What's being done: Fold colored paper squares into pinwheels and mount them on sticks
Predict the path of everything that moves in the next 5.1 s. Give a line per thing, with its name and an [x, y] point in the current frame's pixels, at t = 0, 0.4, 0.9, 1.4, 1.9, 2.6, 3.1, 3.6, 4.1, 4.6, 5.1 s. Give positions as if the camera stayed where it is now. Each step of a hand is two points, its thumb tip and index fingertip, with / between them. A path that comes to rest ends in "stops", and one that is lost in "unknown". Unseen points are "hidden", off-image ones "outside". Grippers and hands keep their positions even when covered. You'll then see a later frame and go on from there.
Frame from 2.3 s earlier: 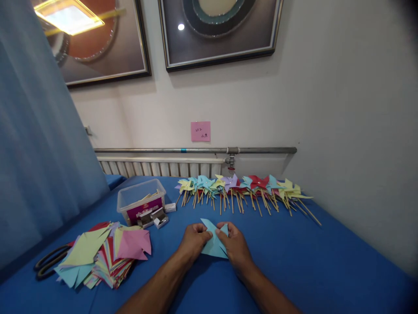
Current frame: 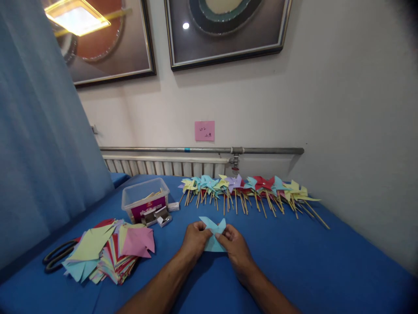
light blue paper pinwheel: [214, 235] [215, 235] [215, 235] [214, 236] [209, 230] [210, 225] [210, 225] [211, 225] [212, 225] [216, 231] [219, 231]
left hand: [215, 230]/[208, 232] [216, 231]/[210, 233] [218, 227]/[211, 233] [216, 231]/[209, 234] [209, 224]/[202, 228] [211, 225]/[205, 228] [211, 226]/[207, 230] [213, 226]/[208, 230] [213, 226]/[207, 230] [218, 230]/[211, 234] [200, 217]/[199, 225]
right hand: [213, 231]/[214, 226] [213, 233]/[216, 225] [214, 235]/[216, 227] [215, 236]/[215, 228] [210, 244]/[217, 214] [214, 232]/[215, 240] [214, 228]/[215, 239] [213, 231]/[217, 241] [214, 229]/[219, 232] [215, 230]/[218, 224] [220, 228]/[222, 222]

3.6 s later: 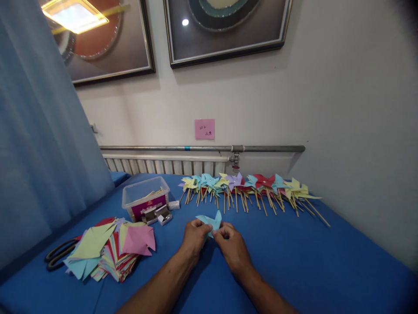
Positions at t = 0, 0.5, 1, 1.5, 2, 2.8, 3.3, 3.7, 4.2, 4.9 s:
light blue paper pinwheel: [212, 223] [212, 224] [217, 230] [220, 229] [223, 226] stops
left hand: [213, 225]/[208, 228] [213, 224]/[208, 228] [218, 228]/[211, 232] [201, 215]/[199, 223] [196, 237]/[196, 241] [165, 215]/[165, 217] [163, 217]/[163, 219] [163, 215]/[163, 219] [163, 218]/[162, 220] [175, 215]/[174, 220]
right hand: [213, 229]/[217, 240] [214, 228]/[219, 230] [215, 228]/[218, 222] [220, 226]/[222, 221] [224, 224]/[226, 219] stops

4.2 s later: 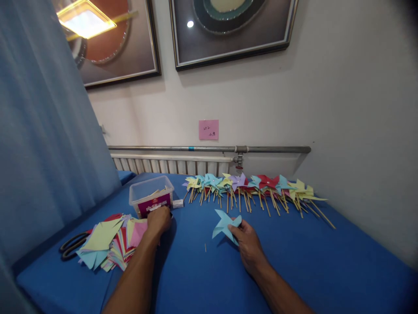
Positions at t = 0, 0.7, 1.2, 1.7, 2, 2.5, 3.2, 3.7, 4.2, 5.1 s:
small metal pin: hidden [184, 218] [188, 225] [193, 233] [193, 233] [199, 230] [207, 225] hidden hidden hidden
left hand: [168, 215]/[167, 217] [179, 213]/[178, 218] [194, 230]/[194, 236] [191, 227]/[192, 229] [190, 233]/[194, 234] [190, 232]/[195, 234] [207, 223]/[206, 224] [220, 230]/[219, 231] stops
right hand: [228, 223]/[230, 220] [227, 223]/[230, 220] [227, 224]/[229, 220] [227, 224]/[228, 220] [227, 223]/[228, 220] [227, 224]/[229, 220] [227, 223]/[229, 219] [220, 224]/[224, 222] [219, 226]/[223, 223] [220, 228]/[222, 224]

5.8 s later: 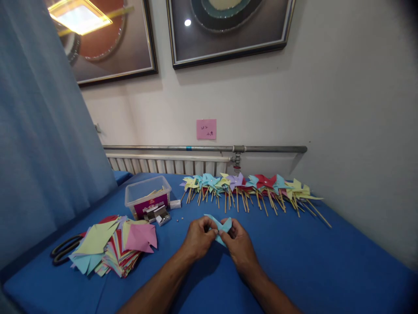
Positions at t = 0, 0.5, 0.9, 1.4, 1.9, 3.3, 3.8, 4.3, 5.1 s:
wooden stick: hidden hidden hidden hidden hidden hidden hidden [150, 181] [188, 228]
left hand: [215, 231]/[215, 231] [215, 230]/[216, 231] [215, 230]/[215, 231] [215, 231]/[215, 227] [217, 231]/[217, 224] [175, 187]/[177, 185] unknown
right hand: [218, 228]/[221, 223] [220, 228]/[221, 224] [219, 229]/[220, 225] [217, 227]/[220, 223] [217, 227]/[220, 222] [218, 228]/[220, 228] [215, 231]/[217, 232] [215, 230]/[217, 230] [218, 228]/[221, 227]

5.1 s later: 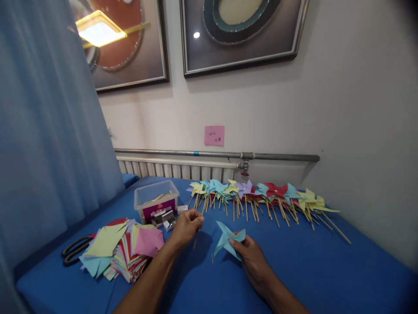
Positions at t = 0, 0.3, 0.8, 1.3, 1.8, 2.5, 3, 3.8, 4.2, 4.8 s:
wooden stick: [197, 235] [213, 232] [218, 242] [218, 241] [218, 243] [220, 244] stops
left hand: [205, 217]/[200, 222] [212, 235]/[210, 239] [217, 243]/[216, 249] [217, 243]/[217, 249] [216, 244]/[216, 250] [217, 246]/[218, 252] [217, 248]/[219, 254] [219, 244]/[218, 249] stops

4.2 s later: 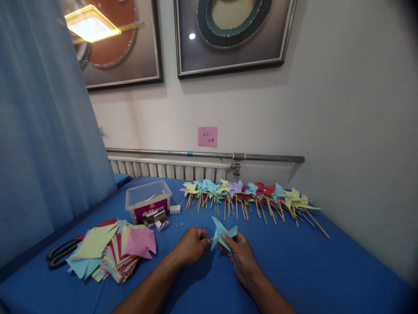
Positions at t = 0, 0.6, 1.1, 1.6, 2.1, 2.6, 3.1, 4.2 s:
light blue paper pinwheel: [223, 234] [224, 234] [224, 233] [225, 234] [224, 234] [223, 233] [227, 232] [213, 212]
small metal pin: hidden hidden hidden hidden hidden [223, 233] [227, 232] [213, 212]
left hand: [209, 241]/[208, 246] [209, 242]/[209, 248] [209, 244]/[210, 249] [210, 245]/[211, 251] [209, 245]/[211, 251] [209, 245]/[211, 249] [211, 250]/[210, 252] [210, 238]/[207, 239]

